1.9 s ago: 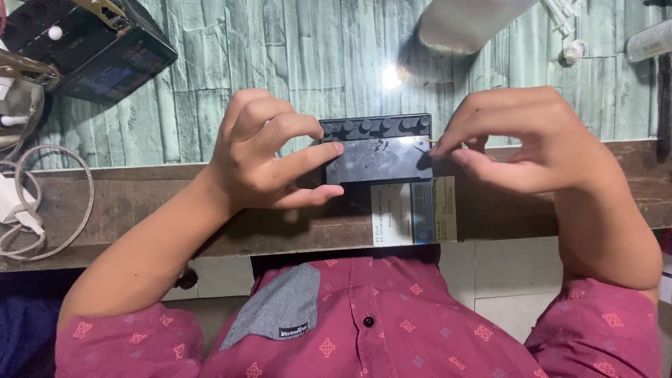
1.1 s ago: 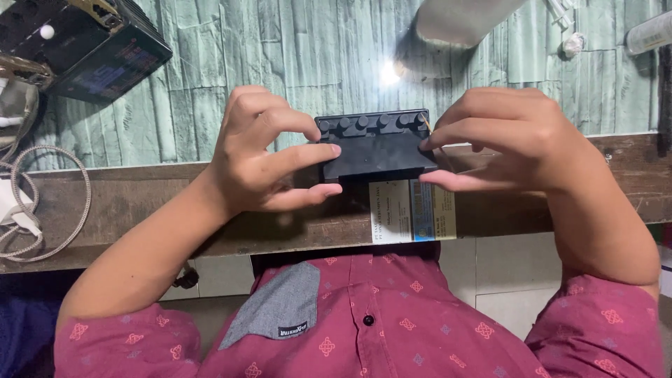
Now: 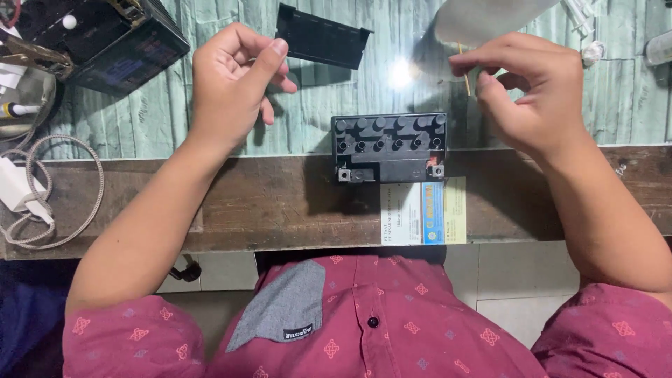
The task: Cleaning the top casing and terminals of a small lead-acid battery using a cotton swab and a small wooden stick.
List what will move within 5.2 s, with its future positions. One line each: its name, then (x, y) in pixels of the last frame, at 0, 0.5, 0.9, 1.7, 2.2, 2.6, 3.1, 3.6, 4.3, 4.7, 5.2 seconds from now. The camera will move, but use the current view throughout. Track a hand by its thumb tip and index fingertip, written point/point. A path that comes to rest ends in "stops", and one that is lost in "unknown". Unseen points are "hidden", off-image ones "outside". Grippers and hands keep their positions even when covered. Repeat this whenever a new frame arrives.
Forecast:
small black lead-acid battery: (388, 148) (388, 148) (388, 148) (383, 140) (377, 128) (376, 129) (350, 131) (369, 129) (349, 154) (326, 149) (350, 147)
flat black plastic battery cover: (321, 39) (320, 56) (314, 66) stops
small wooden stick: (464, 71) (440, 85) stops
white cotton wad: (593, 51) (593, 51) (598, 52) (456, 112) (292, 113) (292, 116) (300, 136) (294, 128) (297, 107) (309, 116) (320, 124)
left hand: (281, 46)/(276, 59) (287, 53)/(267, 78) (301, 78)/(279, 102) (356, 193)/(343, 109) (349, 190)/(344, 114) (347, 181)/(342, 114) (348, 188)/(344, 113) (347, 190)/(344, 114) (347, 193)/(344, 115) (346, 186)/(342, 115) (347, 193)/(343, 116)
right hand: (486, 75)/(455, 66) (450, 83)/(447, 80) (588, 60)/(600, 57) (480, 137)/(469, 109) (345, 144)/(353, 149) (339, 160)/(345, 149) (364, 144)/(369, 169) (340, 159)/(336, 150) (360, 122)/(337, 127) (355, 123)/(358, 147) (362, 131)/(355, 136)

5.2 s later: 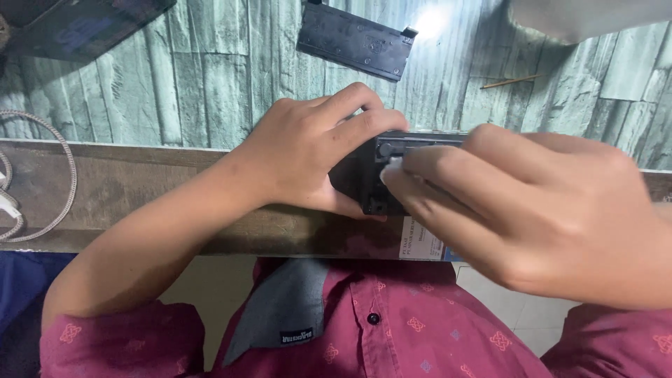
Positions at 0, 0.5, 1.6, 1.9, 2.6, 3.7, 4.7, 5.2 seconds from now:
small black lead-acid battery: (404, 168) (437, 180) (419, 169) (421, 170) (420, 174) (418, 176) (425, 173) (427, 174)
small wooden stick: (508, 82) (508, 82) (514, 73) (521, 82) (525, 196) (519, 156) stops
white cotton wad: (392, 169) hidden hidden (638, 74) (638, 74) (619, 86) hidden hidden
left hand: (388, 215)/(397, 123) (353, 202)/(395, 128) (368, 195)/(399, 121) (371, 196)/(401, 122) (387, 192)/(397, 119) (383, 189)/(394, 122) (384, 186)/(395, 121) (388, 188)/(397, 122)

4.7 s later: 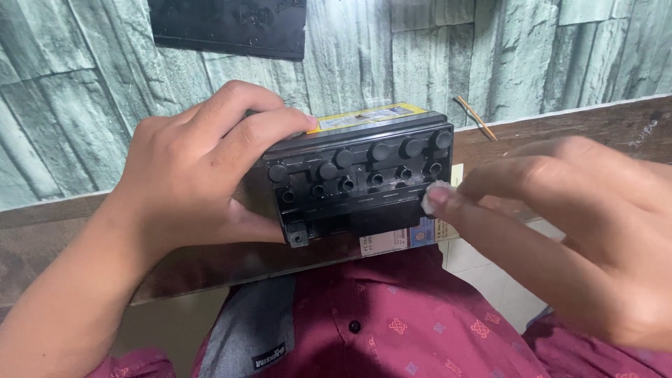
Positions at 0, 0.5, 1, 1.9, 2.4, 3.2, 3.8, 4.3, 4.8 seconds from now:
small black lead-acid battery: (359, 176) (361, 178) (371, 176) (367, 179) (357, 180) (357, 181) (365, 195) (365, 190) (366, 180)
small wooden stick: (476, 118) (476, 118) (476, 118) (476, 118) (476, 118) (476, 118) (468, 110) (536, 98) (513, 188)
white cotton wad: hidden hidden (438, 205) (433, 206) (550, 87) (588, 24) (595, 24) stops
left hand: (316, 200)/(305, 123) (321, 202)/(308, 123) (311, 213)/(304, 128) (302, 208)/(305, 127) (288, 211)/(304, 132) (317, 253)/(303, 132) (317, 265)/(305, 144) (316, 256)/(304, 141) (304, 234)/(305, 136)

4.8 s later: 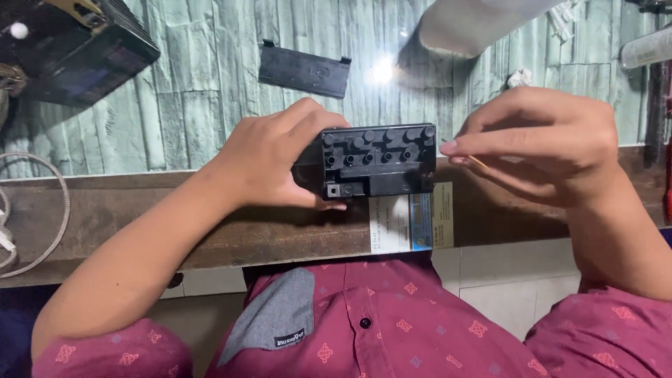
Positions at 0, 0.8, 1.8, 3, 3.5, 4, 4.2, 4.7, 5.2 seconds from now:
small wooden stick: (475, 161) (448, 153) (454, 121) (459, 198) (441, 167) (440, 166) (440, 167) (437, 164) (449, 167)
left hand: (330, 205)/(342, 126) (339, 203)/(343, 124) (340, 214)/(341, 124) (340, 209)/(343, 124) (309, 195)/(339, 125) (331, 201)/(342, 124) (326, 198)/(342, 125) stops
right hand: (451, 157)/(453, 149) (464, 149)/(459, 149) (468, 118)/(471, 107) (456, 199)/(468, 199) (445, 160)/(454, 166) (442, 158)/(455, 165) (444, 155)/(453, 165) (446, 154)/(460, 160) (445, 158)/(459, 165)

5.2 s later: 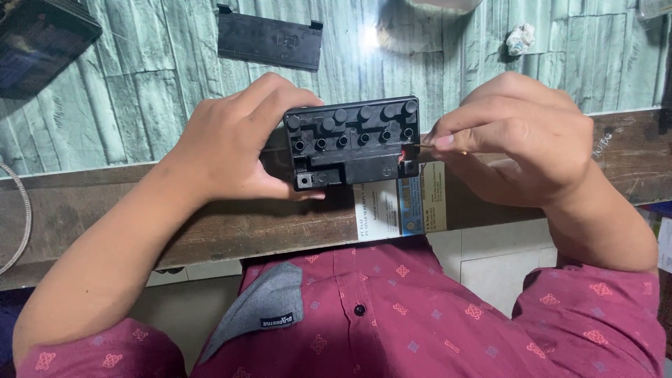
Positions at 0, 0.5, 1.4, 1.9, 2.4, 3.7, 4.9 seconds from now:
small wooden stick: (436, 148) (420, 150) (423, 151) (419, 146) (413, 157) (417, 148) (421, 149)
left hand: (302, 185)/(314, 104) (304, 185)/(314, 102) (291, 182)/(312, 102) (281, 182)/(311, 103) (303, 190)/(313, 103) (318, 205)/(311, 105) (296, 187)/(312, 103)
right hand: (429, 140)/(444, 147) (431, 148)/(445, 151) (423, 151)/(441, 152) (426, 143)/(430, 148) (425, 159)/(431, 160) (430, 147)/(439, 153) (435, 143)/(447, 143)

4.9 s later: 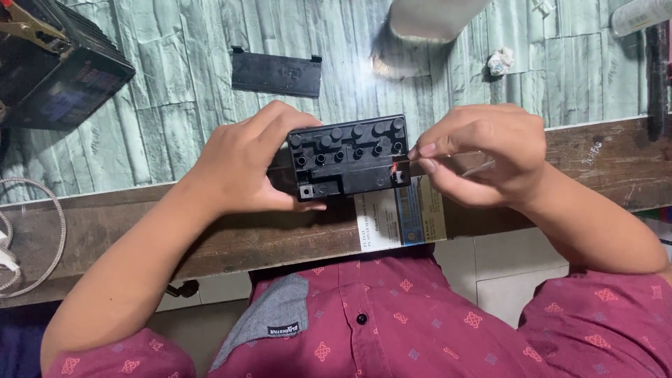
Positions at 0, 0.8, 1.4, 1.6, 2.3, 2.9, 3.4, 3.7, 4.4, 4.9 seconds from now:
left hand: (301, 201)/(312, 126) (298, 199)/(313, 126) (294, 199)/(313, 127) (310, 207)/(314, 128) (318, 212)/(309, 126) (317, 213)/(309, 127) (318, 214)/(310, 126) (317, 215)/(312, 126) (311, 210)/(313, 127) (312, 210)/(314, 128)
right hand: (419, 155)/(429, 154) (419, 169)/(430, 164) (424, 155)/(427, 159) (419, 161)/(423, 164) (423, 159)/(433, 160) (426, 158)/(431, 158) (426, 159)/(431, 157) (420, 170)/(428, 170) (412, 165)/(418, 167) (417, 163)/(424, 164)

